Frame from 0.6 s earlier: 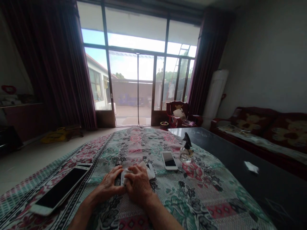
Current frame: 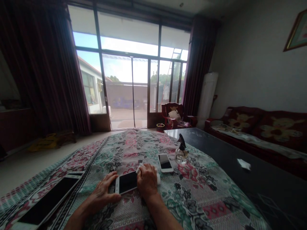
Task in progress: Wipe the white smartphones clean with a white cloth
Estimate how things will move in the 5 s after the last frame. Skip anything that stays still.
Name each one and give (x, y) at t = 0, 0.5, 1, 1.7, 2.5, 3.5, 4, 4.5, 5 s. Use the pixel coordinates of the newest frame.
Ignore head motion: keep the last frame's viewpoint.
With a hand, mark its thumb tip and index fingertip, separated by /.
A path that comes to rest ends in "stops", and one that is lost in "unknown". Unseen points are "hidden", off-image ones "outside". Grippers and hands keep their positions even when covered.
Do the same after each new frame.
white cloth: (148, 171) (147, 170) (144, 170) (145, 175) (145, 174) (137, 181) (147, 175) (144, 175) (139, 178)
right hand: (141, 171)/(138, 171) (143, 169)/(141, 170) (145, 173)/(142, 174) (148, 179)/(144, 181) (148, 176)/(144, 178) (131, 187)/(129, 188) (143, 177)/(141, 179) (139, 181)/(136, 175) (127, 189)/(124, 178)

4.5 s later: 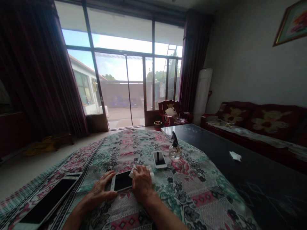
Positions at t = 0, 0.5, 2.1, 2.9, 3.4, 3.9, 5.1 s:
white cloth: (140, 172) (134, 176) (144, 171) (132, 178) (143, 169) (132, 177) (136, 173)
right hand: (134, 178)/(131, 173) (123, 186)/(121, 176) (138, 173)/(136, 172) (123, 187)/(121, 183) (141, 171)/(139, 169) (123, 186)/(120, 178) (133, 179)/(130, 177)

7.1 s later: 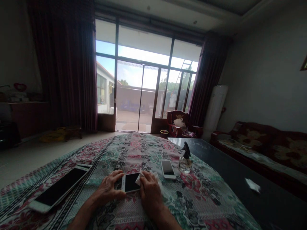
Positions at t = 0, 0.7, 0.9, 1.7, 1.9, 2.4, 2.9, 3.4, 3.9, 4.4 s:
white smartphone: hidden (138, 179) (137, 178) (137, 180) (137, 181) (138, 182) (138, 182) (140, 184) stops
white cloth: (143, 178) (151, 175) (150, 175) (149, 177) (152, 173) (136, 182) (150, 173) (144, 178) (146, 176) (144, 177)
right hand: (143, 183)/(137, 180) (153, 179)/(148, 173) (152, 181)/(146, 173) (149, 182)/(143, 176) (155, 178)/(149, 171) (136, 187)/(130, 183) (152, 179)/(147, 173) (141, 186)/(134, 178) (146, 182)/(141, 176) (141, 187)/(136, 175)

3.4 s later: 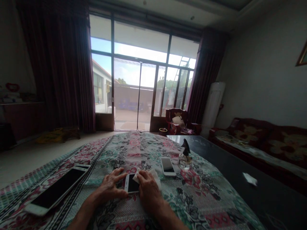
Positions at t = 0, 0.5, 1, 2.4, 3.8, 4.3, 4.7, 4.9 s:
white cloth: (144, 176) (146, 174) (144, 175) (141, 179) (155, 173) (145, 176) (145, 177) (150, 174)
right hand: (142, 184)/(135, 176) (147, 180)/(141, 174) (142, 185)/(136, 174) (135, 193)/(130, 184) (152, 177)/(147, 171) (139, 188)/(137, 174) (140, 186)/(136, 177) (149, 180)/(144, 173)

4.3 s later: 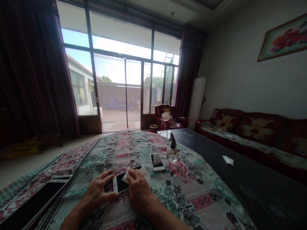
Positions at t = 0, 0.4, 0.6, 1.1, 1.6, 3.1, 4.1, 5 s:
white cloth: (134, 175) (134, 176) (139, 172) (130, 180) (137, 172) (141, 169) (140, 169) (130, 179)
right hand: (128, 188)/(125, 175) (129, 186)/(124, 178) (138, 178)/(133, 172) (128, 187)/(126, 187) (138, 176)/(135, 177) (143, 173)/(139, 173) (142, 172)/(139, 173) (132, 183)/(130, 183)

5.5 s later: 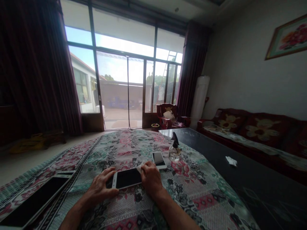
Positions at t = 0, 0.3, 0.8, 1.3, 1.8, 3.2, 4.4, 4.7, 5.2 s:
white smartphone: (129, 178) (128, 179) (131, 182) (130, 180) (127, 184) (127, 186) (127, 188) (128, 188) (129, 190)
white cloth: (141, 167) (136, 171) (132, 174) (140, 168) (133, 176) (127, 166) (123, 174) (121, 169) (124, 184)
left hand: (116, 189)/(117, 172) (117, 191)/(117, 172) (117, 194)/(119, 174) (118, 189)/(119, 172) (115, 178)/(114, 174) (113, 182)/(116, 170) (113, 183)/(118, 171) (113, 183)/(118, 171) (114, 185)/(117, 172)
right hand: (143, 170)/(140, 172) (138, 174)/(135, 175) (132, 177)/(130, 179) (142, 171)/(139, 172) (136, 179)/(134, 181) (130, 169)/(126, 172) (128, 174)/(126, 179) (125, 170)/(123, 175) (132, 183)/(125, 189)

